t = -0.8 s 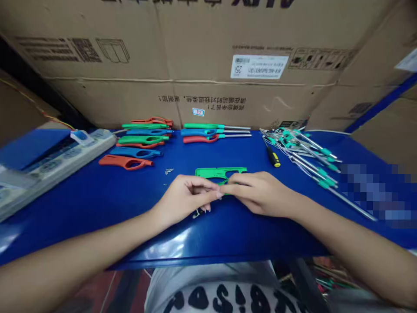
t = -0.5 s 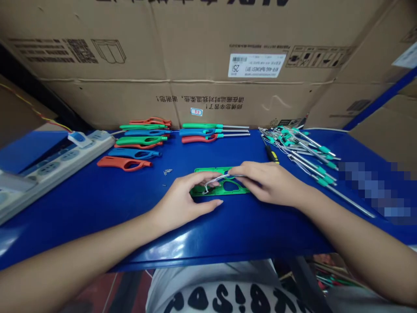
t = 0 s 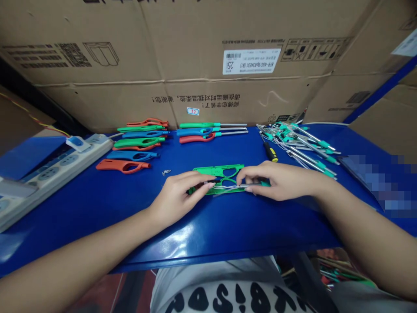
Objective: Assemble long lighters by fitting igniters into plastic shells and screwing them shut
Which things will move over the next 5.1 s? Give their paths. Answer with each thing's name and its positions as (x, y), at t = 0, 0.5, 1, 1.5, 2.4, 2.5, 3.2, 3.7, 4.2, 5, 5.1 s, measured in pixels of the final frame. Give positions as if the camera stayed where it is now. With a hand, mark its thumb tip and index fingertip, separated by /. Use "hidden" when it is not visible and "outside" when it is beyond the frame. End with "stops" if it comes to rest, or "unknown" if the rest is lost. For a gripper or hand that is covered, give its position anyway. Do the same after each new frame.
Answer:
metal igniter tube with teal collar and wires: (254, 184) (261, 185) (262, 184) (259, 183) (258, 187) (256, 191) (248, 201) (242, 204) (246, 197) (257, 179) (256, 182)
left hand: (212, 186)/(216, 180) (213, 187)/(221, 183) (215, 186)/(222, 183) (214, 187)/(221, 183) (212, 187)/(219, 160) (216, 189)/(224, 171) (220, 197)/(228, 192) (223, 206)/(229, 204) (226, 205)/(230, 202) (215, 182)/(217, 178) (214, 185)/(219, 181)
right hand: (248, 191)/(239, 189) (250, 191)/(241, 190) (250, 190)/(252, 190) (251, 188)/(249, 191) (239, 182)/(242, 186) (236, 184)/(239, 188) (230, 194)/(232, 202) (227, 202)/(233, 206) (222, 210)/(231, 205) (241, 189)/(249, 185) (241, 192)/(249, 188)

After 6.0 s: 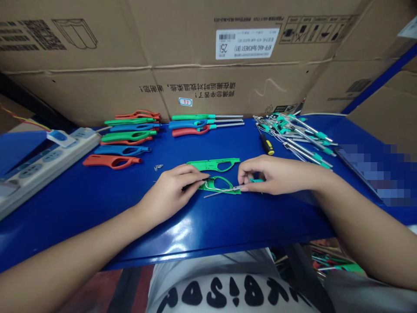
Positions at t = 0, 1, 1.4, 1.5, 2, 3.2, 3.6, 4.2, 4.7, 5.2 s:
metal igniter tube with teal collar and wires: (254, 182) (250, 185) (241, 184) stops
left hand: (204, 182)/(213, 178) (207, 186)/(214, 186) (207, 188)/(213, 185) (207, 188)/(213, 184) (208, 191)/(213, 188) (199, 197)/(208, 183) (197, 195)/(211, 179) (202, 195)/(211, 183) (195, 197)/(215, 192) (194, 198)/(213, 193)
right hand: (243, 190)/(244, 188) (248, 185)/(248, 192) (244, 182)/(250, 188) (243, 179)/(249, 185) (244, 180)/(248, 185) (227, 193)/(225, 184) (222, 189)/(222, 190) (224, 185)/(224, 187) (229, 187)/(227, 192) (229, 189)/(225, 192)

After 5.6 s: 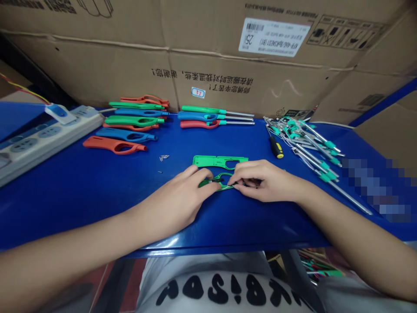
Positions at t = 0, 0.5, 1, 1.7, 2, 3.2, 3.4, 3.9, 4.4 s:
metal igniter tube with teal collar and wires: (253, 182) (252, 181) (253, 183) (266, 178) (267, 181) stops
small teal plastic trigger: hidden hidden hidden hidden hidden (273, 127) (257, 142) (270, 137) (234, 177)
left hand: (201, 194)/(219, 191) (201, 194)/(222, 189) (201, 193)/(221, 189) (206, 191)/(223, 181) (203, 192)/(223, 182) (209, 196)/(230, 190) (211, 195)/(230, 188) (212, 193)/(228, 185) (215, 192)/(223, 178)
right hand: (238, 187)/(230, 189) (237, 186)/(230, 188) (237, 188)/(231, 192) (250, 181)/(235, 170) (287, 131)/(281, 128) (275, 130)/(269, 123) (259, 143)/(257, 140) (273, 138)/(273, 144) (243, 181)/(243, 183)

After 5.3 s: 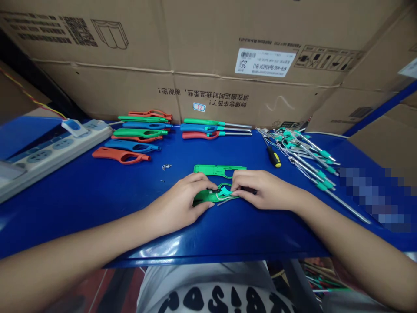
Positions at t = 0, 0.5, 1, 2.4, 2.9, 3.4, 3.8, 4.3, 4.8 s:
green plastic lighter shell half: (212, 196) (211, 197) (211, 198) (216, 195) (215, 196) (217, 193) (221, 193) stops
small clear gas reservoir with valve: hidden hidden hidden hidden hidden (305, 140) (242, 160) (227, 194) (216, 179)
left hand: (212, 202)/(219, 191) (211, 203)/(218, 194) (212, 202)/(219, 194) (208, 203)/(219, 194) (193, 204)/(217, 192) (206, 200)/(222, 184) (216, 195)/(224, 169) (224, 201)/(229, 202) (219, 186)/(217, 185)
right hand: (234, 193)/(235, 196) (233, 197)/(234, 201) (238, 200)/(234, 203) (306, 147)/(299, 145) (295, 150)/(292, 147) (296, 146)/(296, 143) (246, 163)/(246, 157) (229, 202)/(225, 194) (230, 203)/(228, 204)

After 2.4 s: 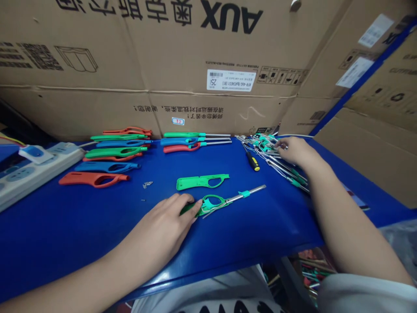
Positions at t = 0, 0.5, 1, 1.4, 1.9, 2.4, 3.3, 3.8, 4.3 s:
small clear gas reservoir with valve: hidden hidden (277, 144) (220, 170) (208, 206) (197, 192) (199, 199) stops
left hand: (193, 218)/(203, 206) (177, 221)/(202, 204) (190, 214)/(205, 195) (198, 208)/(204, 181) (206, 213)/(212, 213) (200, 199)/(199, 197) (202, 205)/(198, 200) stops
right hand: (279, 150)/(274, 148) (271, 153)/(268, 150) (271, 150)/(271, 147) (223, 172)/(224, 167) (209, 214)/(205, 207) (215, 213)/(212, 215) (214, 196)/(210, 200) stops

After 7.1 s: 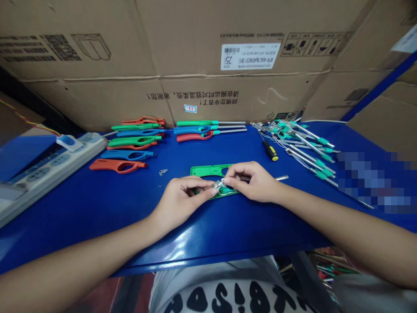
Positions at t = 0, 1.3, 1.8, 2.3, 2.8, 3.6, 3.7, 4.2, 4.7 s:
small clear gas reservoir with valve: (216, 186) (214, 186) (211, 191) stops
left hand: (218, 191)/(218, 188) (218, 192)/(217, 187) (211, 196)/(214, 188) (210, 199)/(212, 193) stops
right hand: (220, 185)/(229, 187) (221, 180)/(225, 186) (226, 167)/(223, 173) (224, 177)/(221, 180) (223, 191)/(220, 191) (220, 188)/(220, 186) (220, 188)/(220, 186) (221, 197)/(219, 193) (223, 196)/(218, 193)

